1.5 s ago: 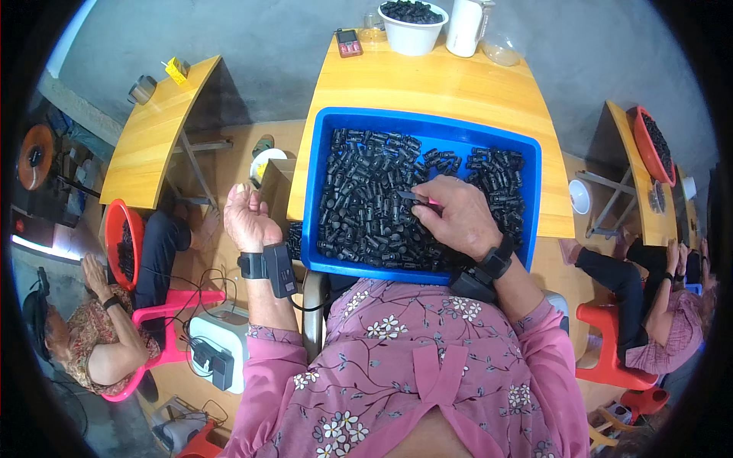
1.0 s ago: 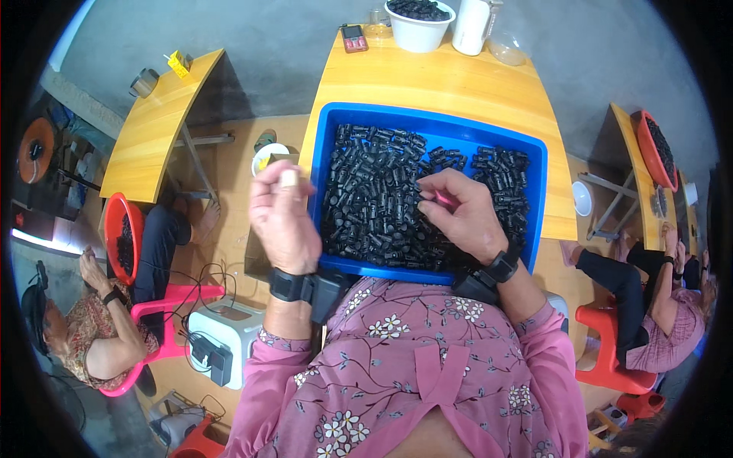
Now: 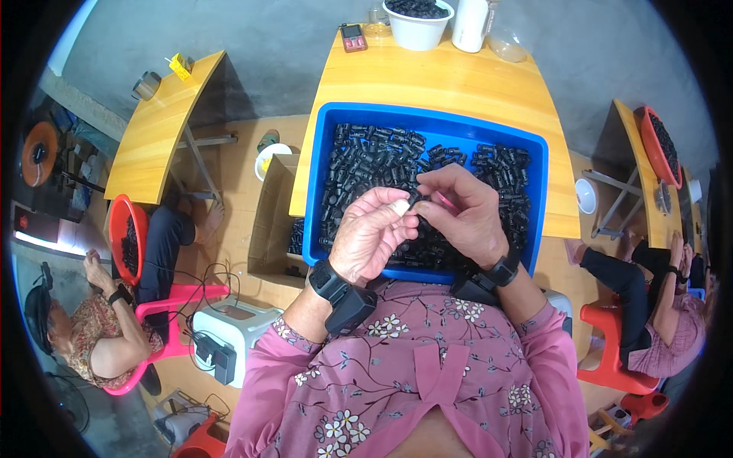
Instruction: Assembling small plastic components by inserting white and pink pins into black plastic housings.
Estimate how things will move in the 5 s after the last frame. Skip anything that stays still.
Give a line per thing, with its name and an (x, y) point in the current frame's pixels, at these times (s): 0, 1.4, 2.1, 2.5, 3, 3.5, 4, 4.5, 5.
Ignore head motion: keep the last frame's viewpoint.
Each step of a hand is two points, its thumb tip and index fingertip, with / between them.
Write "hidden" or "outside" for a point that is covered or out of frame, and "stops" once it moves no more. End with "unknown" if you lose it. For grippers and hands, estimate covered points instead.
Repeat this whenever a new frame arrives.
pink-handled trimming knife: (431, 197) (409, 208) (410, 207) (422, 190) (409, 208) (409, 205) (418, 196) (431, 200) (429, 203)
right hand: (424, 205)/(425, 184) (419, 214)/(415, 198) (421, 212)/(414, 197) (430, 198)/(427, 185) (420, 214)/(414, 197) (421, 212)/(414, 197) (428, 201)/(424, 188) (422, 208)/(419, 194) (419, 212)/(418, 200)

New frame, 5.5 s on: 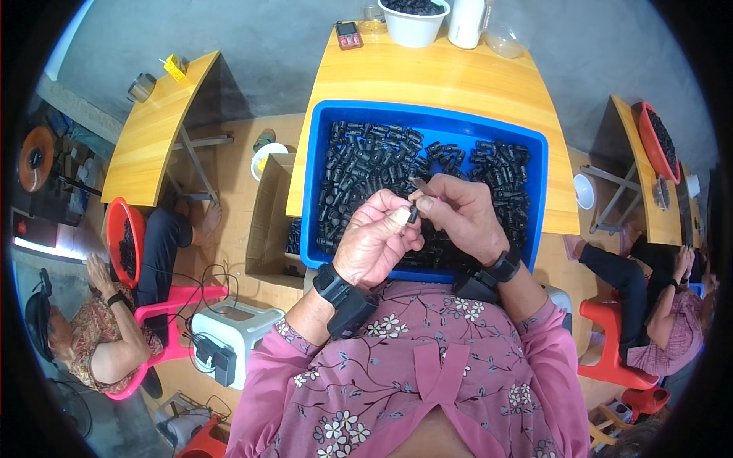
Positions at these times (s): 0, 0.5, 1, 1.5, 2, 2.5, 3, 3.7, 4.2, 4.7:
pink-handled trimming knife: (428, 191) (425, 203) (428, 196) (427, 199) (433, 193) (436, 199) (427, 203) (417, 194) (409, 208) (408, 206)
small black plastic housing: (412, 213) (410, 211) (412, 209) (252, 180) hidden hidden hidden hidden hidden hidden
left hand: (402, 209)/(400, 207) (397, 210)/(397, 204) (398, 206)/(404, 203) (246, 183)/(250, 179) (249, 182)/(247, 175) (381, 192)/(391, 192) (397, 209)/(405, 203) (392, 204)/(400, 198) (386, 207)/(393, 196) (389, 206)/(394, 196)

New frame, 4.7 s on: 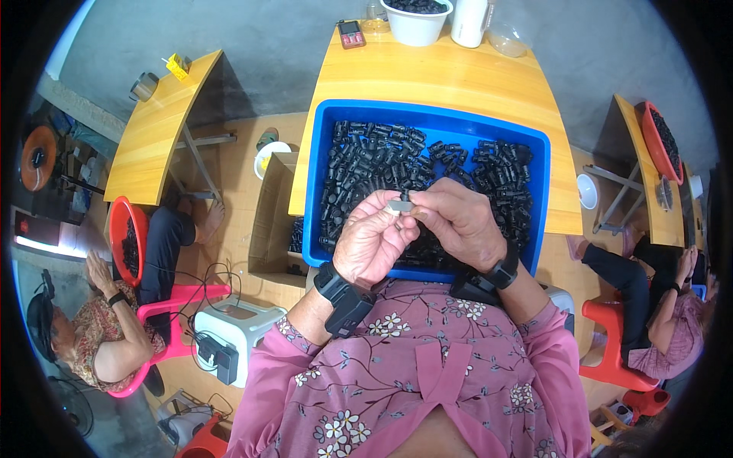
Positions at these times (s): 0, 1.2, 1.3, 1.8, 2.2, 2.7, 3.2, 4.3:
pink-handled trimming knife: (410, 206) (410, 206) (410, 200) (429, 191) (432, 207) (431, 198) (417, 212) (428, 197)
small black plastic housing: (404, 198) (403, 196) (403, 203) (404, 201) (413, 211) (260, 182) hidden hidden
left hand: (391, 206)/(396, 196) (391, 202)/(396, 197) (390, 203)/(395, 198) (391, 204)/(398, 194) (401, 212)/(403, 205) (247, 188)/(251, 182) (254, 187)/(247, 181) (405, 207)/(400, 195)
right hand: (421, 213)/(415, 198) (420, 209)/(413, 195) (422, 208)/(414, 194) (428, 201)/(427, 184) (420, 212)/(421, 201) (421, 206)/(419, 191) (414, 221)/(418, 211) (419, 208)/(420, 189)

